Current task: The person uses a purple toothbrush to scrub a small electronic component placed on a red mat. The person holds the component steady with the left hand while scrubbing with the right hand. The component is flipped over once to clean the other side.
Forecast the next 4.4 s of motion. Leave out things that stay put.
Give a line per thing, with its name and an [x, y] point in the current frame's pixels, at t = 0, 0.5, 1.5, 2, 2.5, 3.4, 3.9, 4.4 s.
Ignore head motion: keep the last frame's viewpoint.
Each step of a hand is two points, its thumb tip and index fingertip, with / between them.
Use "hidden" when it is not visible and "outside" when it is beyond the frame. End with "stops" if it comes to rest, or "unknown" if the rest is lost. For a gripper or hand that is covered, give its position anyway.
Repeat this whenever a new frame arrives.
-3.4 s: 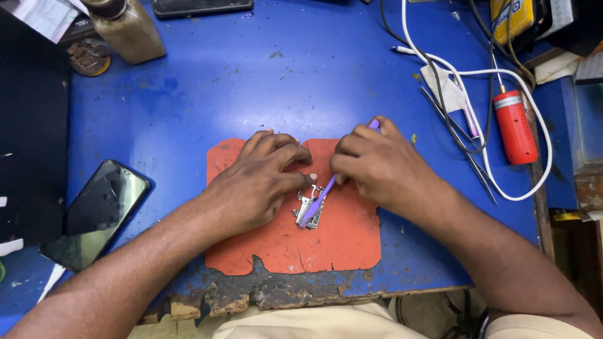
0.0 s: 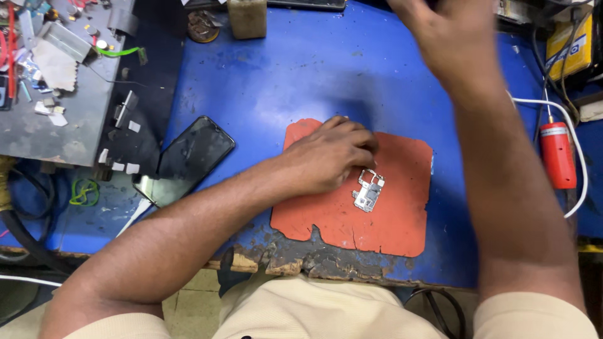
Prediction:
purple toothbrush: hidden [391, 185] [401, 174] [392, 179] [403, 168] [405, 165] [397, 180] [398, 172]
left hand: [353, 169]/[369, 169] [341, 161]/[358, 158] [337, 155]/[358, 151] [337, 155]/[358, 150] [338, 158]/[361, 152] stops

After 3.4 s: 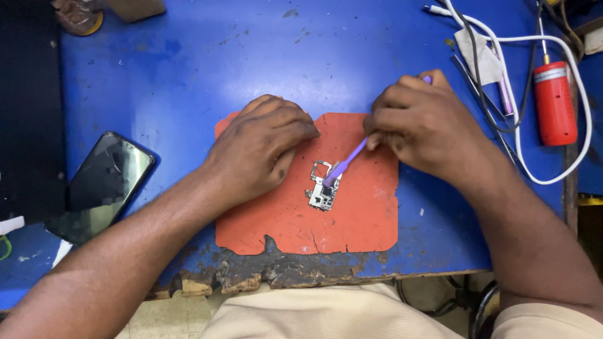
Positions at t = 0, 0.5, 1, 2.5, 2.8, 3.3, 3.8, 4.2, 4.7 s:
purple toothbrush: [367, 140] [361, 159] [361, 150] [365, 141] [361, 145] [352, 154] [365, 138] [358, 148] [361, 145]

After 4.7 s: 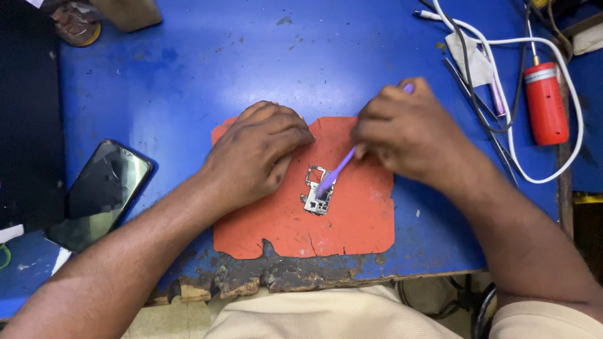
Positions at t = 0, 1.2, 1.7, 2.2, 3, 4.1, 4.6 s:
purple toothbrush: [356, 148] [348, 169] [363, 139] [342, 170] [361, 143] [344, 167] [360, 144]
right hand: [362, 156]/[358, 154] [373, 161]/[368, 161] [365, 153]/[362, 151] [366, 160]/[364, 161] [359, 158]/[358, 155] stops

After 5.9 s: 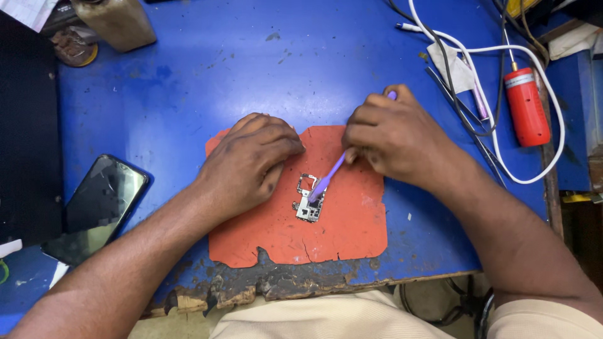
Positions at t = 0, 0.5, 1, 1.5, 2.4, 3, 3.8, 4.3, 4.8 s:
purple toothbrush: [347, 153] [334, 173] [346, 155] [337, 172] [339, 168] [346, 157] [340, 165] [344, 159] [345, 160]

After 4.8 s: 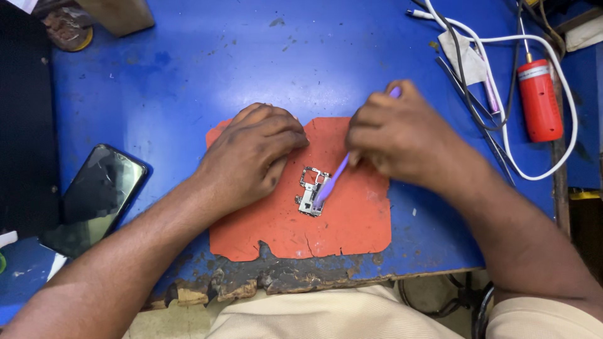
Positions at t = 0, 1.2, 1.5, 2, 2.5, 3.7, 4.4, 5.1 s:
purple toothbrush: [351, 153] [349, 154] [348, 155] [348, 155] [347, 154] [347, 155] [347, 155] [340, 166]
right hand: [364, 155]/[357, 155] [355, 157]/[359, 151] [354, 159]/[359, 152] [350, 159]/[358, 151] [351, 160]/[357, 151] [349, 161]/[358, 151] [351, 159]/[358, 151] [355, 160]/[352, 159]

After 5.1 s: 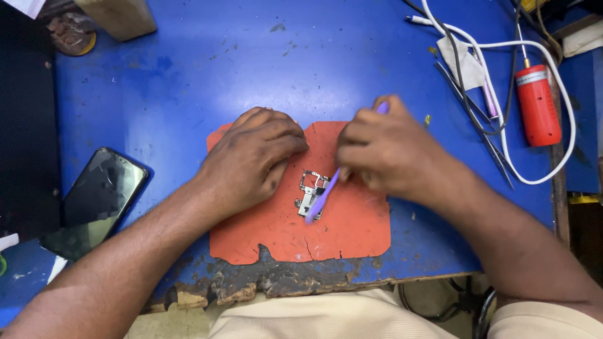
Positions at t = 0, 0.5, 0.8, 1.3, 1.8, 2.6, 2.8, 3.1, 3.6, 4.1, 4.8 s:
purple toothbrush: [340, 169] [353, 150] [348, 157] [346, 159] [346, 162] [355, 146] [343, 164] [340, 167] [359, 142] [340, 173] [343, 165]
right hand: [355, 163]/[352, 162] [352, 159]/[350, 159] [353, 162]/[350, 162] [357, 160]/[357, 159] [357, 163]/[357, 161] [357, 156]/[357, 155] [360, 158]/[359, 159] [356, 160]/[355, 158] [360, 151]/[354, 153] [363, 163]/[359, 166] [358, 163]/[355, 162]

